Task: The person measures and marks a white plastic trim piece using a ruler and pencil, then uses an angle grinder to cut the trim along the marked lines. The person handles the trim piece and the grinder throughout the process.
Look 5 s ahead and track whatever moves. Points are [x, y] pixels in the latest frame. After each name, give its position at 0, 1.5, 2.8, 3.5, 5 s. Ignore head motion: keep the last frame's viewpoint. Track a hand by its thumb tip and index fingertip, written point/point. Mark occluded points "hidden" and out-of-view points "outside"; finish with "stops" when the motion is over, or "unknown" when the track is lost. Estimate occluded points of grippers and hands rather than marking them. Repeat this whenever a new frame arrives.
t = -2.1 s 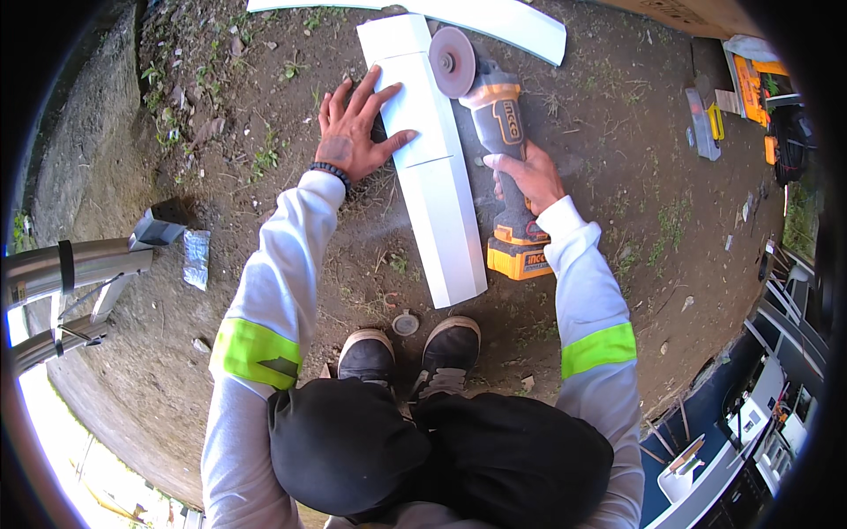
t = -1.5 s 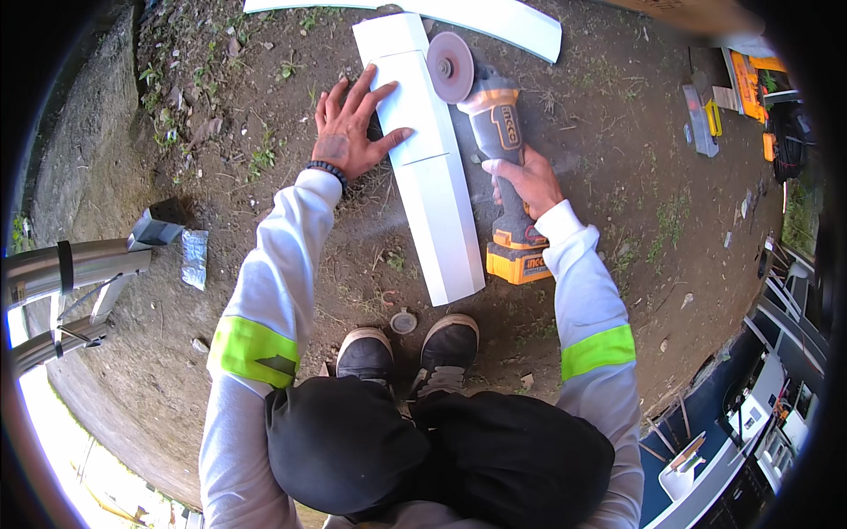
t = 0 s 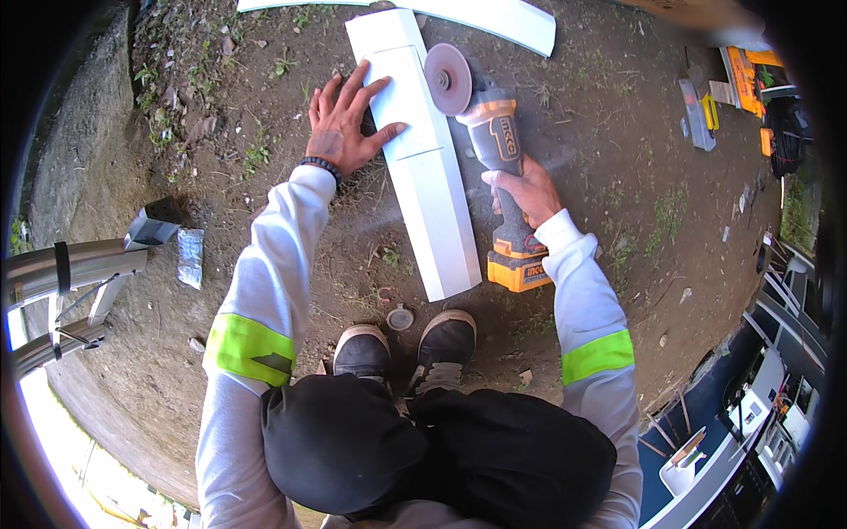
orange and grey angle grinder: [500, 153] [503, 171] hidden [507, 189] [540, 216]
right hand: [488, 178]/[492, 165] [492, 195]/[495, 183] unknown

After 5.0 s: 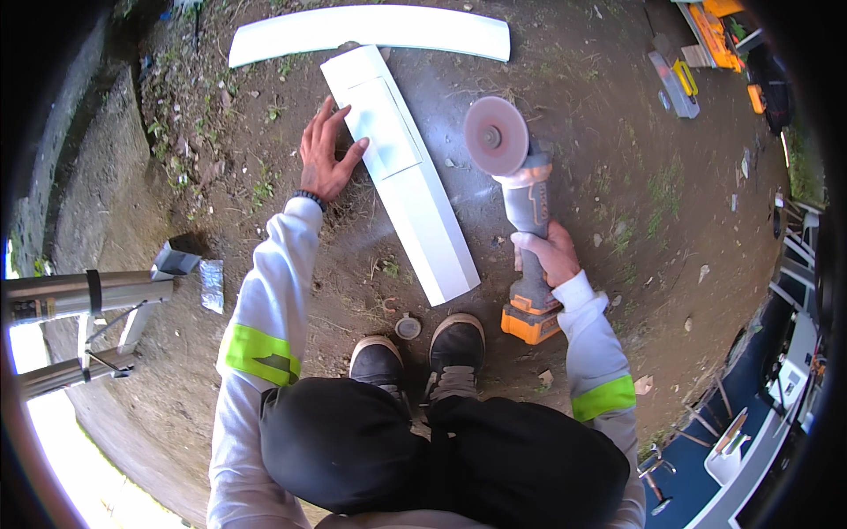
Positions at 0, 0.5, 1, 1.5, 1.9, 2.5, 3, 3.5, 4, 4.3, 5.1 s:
orange and grey angle grinder: [525, 212] [590, 273] [613, 303] [626, 294] [611, 284] [567, 260] [502, 195] [465, 164] stops
white plastic trim piece with marked rectangle: [400, 169] [397, 170] [420, 170] [502, 70] [356, 101] [345, 150] [358, 150] [358, 152] hidden hidden [357, 151]
left hand: [369, 144]/[346, 107] [391, 254]/[460, 218] [421, 247]/[479, 209] [586, 136]/outside [274, 8]/[218, 68] [306, 82]/[248, 128] [330, 163]/[295, 112] [328, 166]/[297, 114] unknown
right hand: [515, 238]/[518, 227] [574, 288]/[575, 283] [595, 313]/[595, 310] [607, 302]/[606, 298] [592, 293]/[591, 289] [552, 280]/[554, 273] [497, 218]/[499, 203] [463, 187]/[461, 170] stops

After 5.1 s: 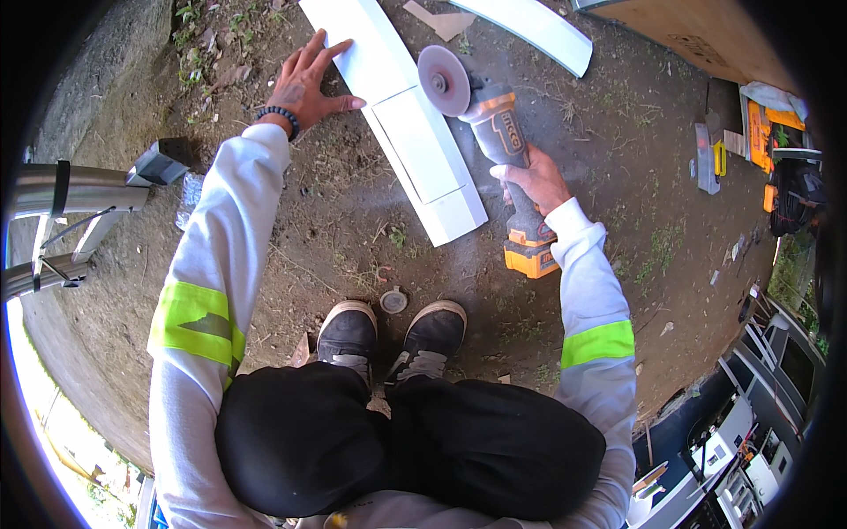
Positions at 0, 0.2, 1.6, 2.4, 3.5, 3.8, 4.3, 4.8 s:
orange and grey angle grinder: [504, 152] [505, 152] [504, 152] [503, 152] [505, 161] [508, 164] [507, 166] [511, 173]
right hand: [496, 173]/[498, 153] [497, 173]/[499, 154] [497, 175]/[498, 156] [496, 176]/[498, 157] [498, 183]/[500, 163] [501, 186]/[503, 170] [499, 188]/[502, 171] [502, 195]/[505, 178]

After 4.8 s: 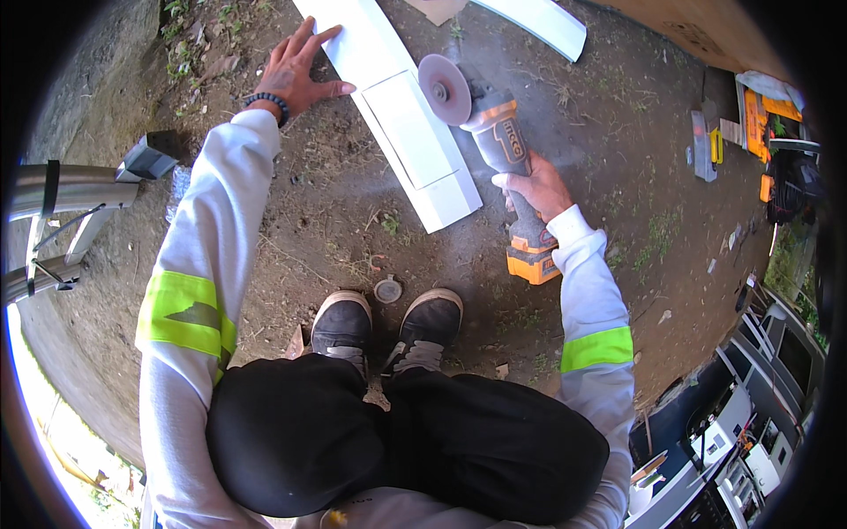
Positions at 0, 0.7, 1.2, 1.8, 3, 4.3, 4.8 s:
orange and grey angle grinder: [506, 157] [507, 162] [509, 166] [512, 172] [518, 189] [521, 196] [521, 198]
right hand: [497, 180]/[500, 162] [499, 185]/[502, 167] [501, 191]/[502, 169] [504, 199]/[504, 176] [511, 217]/[510, 193] [514, 223]/[514, 199] [514, 224]/[515, 201]

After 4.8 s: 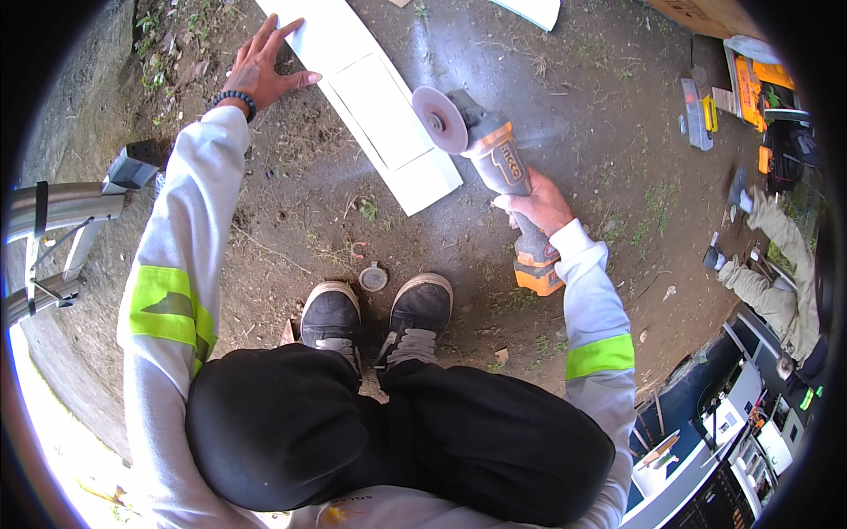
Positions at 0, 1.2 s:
orange and grey angle grinder: [506, 175] [528, 178]
right hand: [500, 201]/[499, 178] [520, 210]/[519, 186]

